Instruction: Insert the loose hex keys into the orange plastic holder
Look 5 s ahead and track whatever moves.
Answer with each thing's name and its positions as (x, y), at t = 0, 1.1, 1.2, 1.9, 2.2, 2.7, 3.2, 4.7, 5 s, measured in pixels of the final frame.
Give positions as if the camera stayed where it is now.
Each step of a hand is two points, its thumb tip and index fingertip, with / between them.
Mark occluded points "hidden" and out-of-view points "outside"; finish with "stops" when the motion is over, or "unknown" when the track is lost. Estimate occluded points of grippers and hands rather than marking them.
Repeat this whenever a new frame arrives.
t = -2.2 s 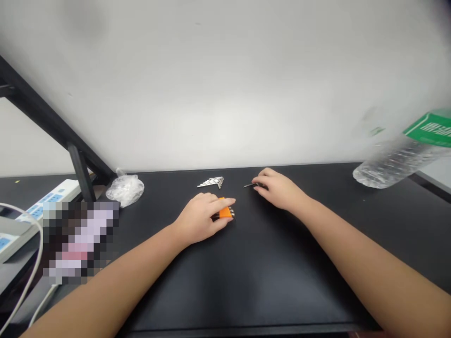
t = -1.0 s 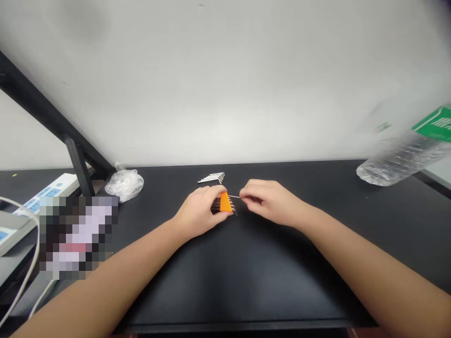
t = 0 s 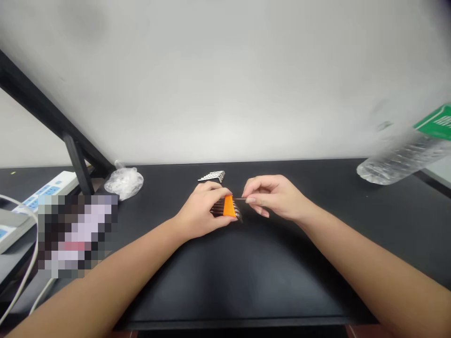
orange holder with dark hex keys: (229, 207) (227, 203) (226, 202) (227, 204) (227, 205) (236, 217) (247, 188) (267, 181) (267, 181)
orange holder for silver hex keys: hidden hidden hidden hidden hidden hidden (207, 201) (197, 187) (198, 186)
thin dark hex key: hidden hidden (251, 195) (237, 195) (236, 196) hidden hidden hidden hidden
large silver hex key: hidden hidden hidden hidden hidden hidden hidden (219, 196) (214, 187)
left hand: (234, 219)/(233, 198) (230, 213)/(230, 194) (230, 212)/(230, 194) (231, 214)/(231, 194) (230, 214)/(232, 195) (241, 225)/(239, 206) (222, 207)/(222, 186) (199, 187)/(200, 181) (199, 184)/(200, 180)
right hand: (247, 199)/(246, 199) (262, 198)/(262, 200) (259, 200)/(259, 201) (250, 201)/(249, 206) (245, 200)/(244, 203) (234, 203)/(241, 205) (247, 193)/(252, 196) (232, 195)/(231, 194) (224, 188)/(227, 188)

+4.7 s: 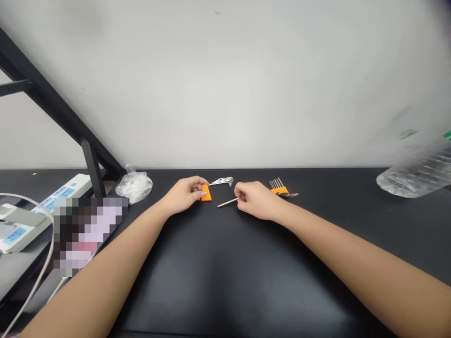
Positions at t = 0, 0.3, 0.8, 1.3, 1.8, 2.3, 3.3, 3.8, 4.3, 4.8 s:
orange holder for silver hex keys: (206, 192) (207, 192) (208, 191) (210, 189) (208, 188) (219, 195) (213, 192) (214, 192) (215, 195) (213, 192)
large silver hex key: (228, 203) (223, 194) (223, 194) (223, 190) (223, 189) hidden hidden hidden hidden hidden
left hand: (207, 193)/(209, 187) (208, 191)/(209, 186) (208, 190)/(210, 185) (210, 188)/(212, 184) (209, 186)/(210, 182) (220, 194)/(221, 188) (216, 200)/(219, 188) (216, 201)/(220, 188) (218, 202)/(223, 187) (215, 199)/(218, 186)
right hand: (242, 203)/(241, 201) (234, 196)/(236, 195) (233, 195)/(234, 197) (234, 191)/(234, 193) (235, 191)/(234, 192) (224, 202)/(223, 198) (231, 195)/(233, 194) (233, 202)/(233, 203) (228, 199)/(222, 202) (230, 196)/(233, 198)

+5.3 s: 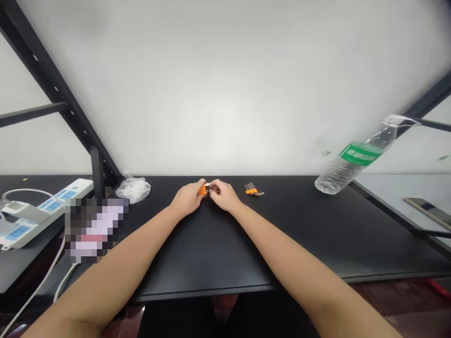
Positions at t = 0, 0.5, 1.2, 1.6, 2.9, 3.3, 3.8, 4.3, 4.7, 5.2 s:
right hand: (211, 191)/(209, 190) (213, 188)/(210, 184) (223, 188)/(221, 185) (215, 185)/(210, 185) (207, 199)/(206, 193) (212, 188)/(210, 192) (215, 186)/(214, 186) (217, 189)/(215, 188) (221, 194)/(222, 194) (218, 195)/(216, 195)

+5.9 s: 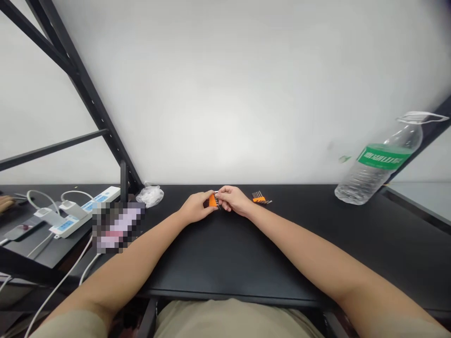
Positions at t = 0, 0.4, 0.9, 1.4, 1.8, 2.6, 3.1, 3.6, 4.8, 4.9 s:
left hand: (216, 208)/(217, 197) (213, 204)/(214, 192) (208, 201)/(211, 188) (212, 203)/(213, 190) (211, 203)/(214, 191) (209, 202)/(212, 190) (211, 203)/(214, 192) (218, 204)/(219, 192) (209, 206)/(210, 193) (209, 205)/(209, 193)

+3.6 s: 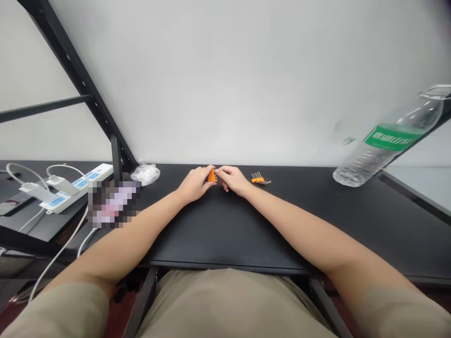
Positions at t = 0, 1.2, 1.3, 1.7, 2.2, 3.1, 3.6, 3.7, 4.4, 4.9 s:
orange holder for silver hex keys: (212, 177) (202, 178) (202, 178) (205, 178) stops
thin silver hex key: hidden hidden hidden (223, 181) (213, 178) (215, 181) stops
left hand: (215, 183)/(216, 171) (205, 185)/(206, 173) (205, 185)/(206, 173) (207, 186)/(210, 173) stops
right hand: (216, 171)/(217, 179) (223, 176)/(220, 174) (223, 176)/(220, 176) (228, 186)/(228, 186) (220, 181)/(219, 182) (221, 177)/(219, 177) (218, 176)/(216, 177) stops

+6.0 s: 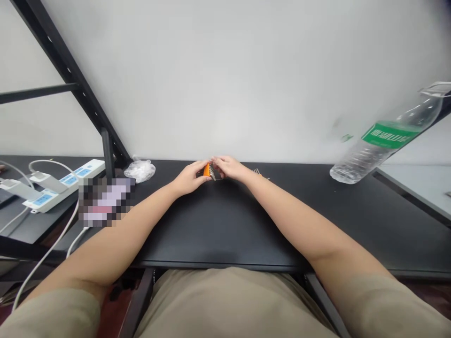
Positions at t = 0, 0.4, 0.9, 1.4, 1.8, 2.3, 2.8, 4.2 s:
orange holder for silver hex keys: (207, 171) (198, 171) (201, 169) (203, 171) stops
thin silver hex key: (215, 178) (215, 178) (208, 161) stops
left hand: (210, 178)/(213, 163) (201, 176)/(205, 165) (202, 177)/(204, 162) (204, 179)/(207, 165) (204, 179)/(205, 163) (204, 179)/(206, 164) (207, 180)/(209, 166) (208, 180)/(209, 165)
right hand: (211, 162)/(216, 169) (223, 184)/(222, 184) (217, 171)/(216, 171) (216, 171)/(213, 172) (215, 171)/(214, 170) (214, 171)/(214, 169) (210, 168)/(212, 167) (209, 161)/(213, 163)

